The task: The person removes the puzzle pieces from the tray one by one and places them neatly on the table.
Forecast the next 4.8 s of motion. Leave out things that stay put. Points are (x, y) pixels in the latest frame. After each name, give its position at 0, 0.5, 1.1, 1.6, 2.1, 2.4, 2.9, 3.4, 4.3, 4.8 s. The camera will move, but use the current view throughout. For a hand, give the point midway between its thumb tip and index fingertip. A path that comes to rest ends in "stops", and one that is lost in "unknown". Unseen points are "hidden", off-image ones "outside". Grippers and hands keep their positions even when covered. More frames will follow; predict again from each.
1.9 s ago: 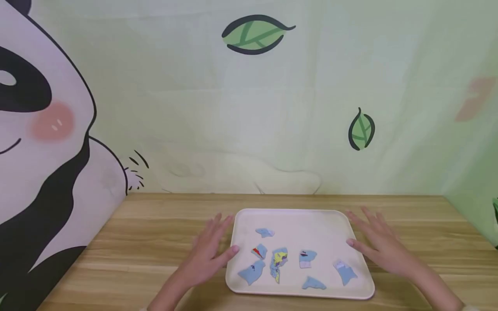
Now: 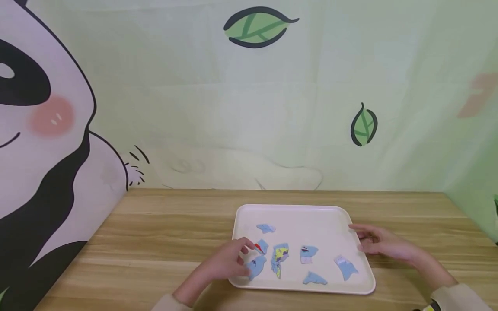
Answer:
blue puzzle piece with a small dark mark: (255, 266) (256, 265) (255, 266) (255, 266) (250, 250) (240, 233) (227, 218) (223, 213) stops
left hand: (250, 254) (254, 259) (256, 261) (253, 258) (249, 239) (240, 227) (227, 212) (223, 209) stops

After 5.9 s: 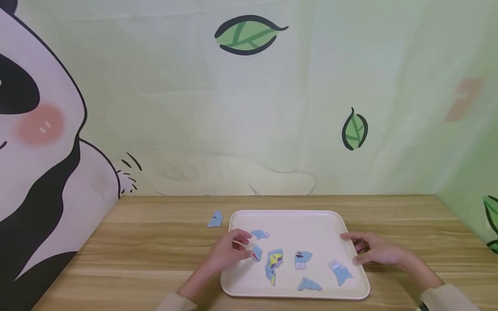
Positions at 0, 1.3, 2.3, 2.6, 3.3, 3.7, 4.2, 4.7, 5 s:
blue puzzle piece with a red stripe: (256, 253) (255, 251) (253, 255) (245, 248) (221, 234) (218, 233) stops
left hand: (249, 239) (257, 245) (252, 248) (244, 242) (222, 228) (218, 228) (217, 229) stops

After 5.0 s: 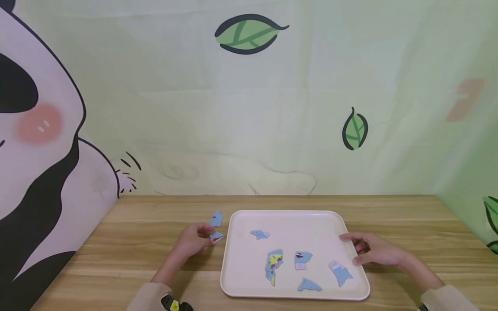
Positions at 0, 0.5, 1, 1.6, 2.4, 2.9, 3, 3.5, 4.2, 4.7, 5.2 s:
long blue and yellow puzzle piece: (274, 263) (274, 263) (274, 263) (274, 263) (274, 261) (275, 261) (275, 261) (271, 255) (261, 253) (241, 250) (220, 248)
left hand: (214, 231) (224, 234) (245, 243) (265, 254) (269, 255) (270, 255) (270, 256) (268, 252) (258, 250) (241, 246) (222, 244)

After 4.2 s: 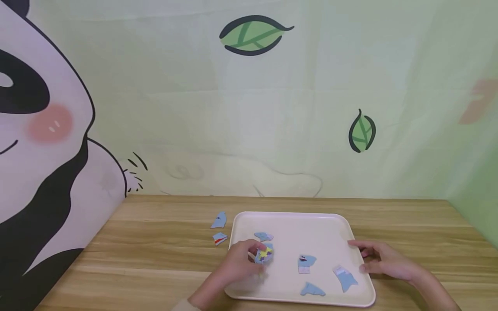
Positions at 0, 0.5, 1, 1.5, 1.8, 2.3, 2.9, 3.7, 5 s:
long blue and yellow puzzle piece: (264, 255) (244, 251) (224, 249) (210, 254) (210, 256) (210, 258) (210, 257) hidden (210, 259)
left hand: (261, 252) (244, 247) (225, 245) (213, 248) (212, 251) (211, 253) (209, 253) (236, 255) (307, 278)

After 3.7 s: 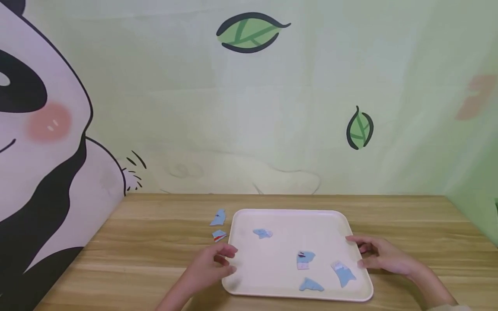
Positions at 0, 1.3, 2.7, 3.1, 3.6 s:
plain blue triangular puzzle piece: (310, 284) (310, 284) (313, 286) (310, 284) (288, 267)
left hand: (236, 252) (306, 275) (303, 278) (301, 276) (285, 261)

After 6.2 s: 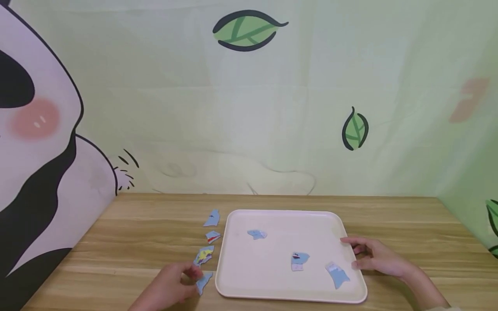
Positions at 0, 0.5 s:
left hand: (202, 274) (225, 263)

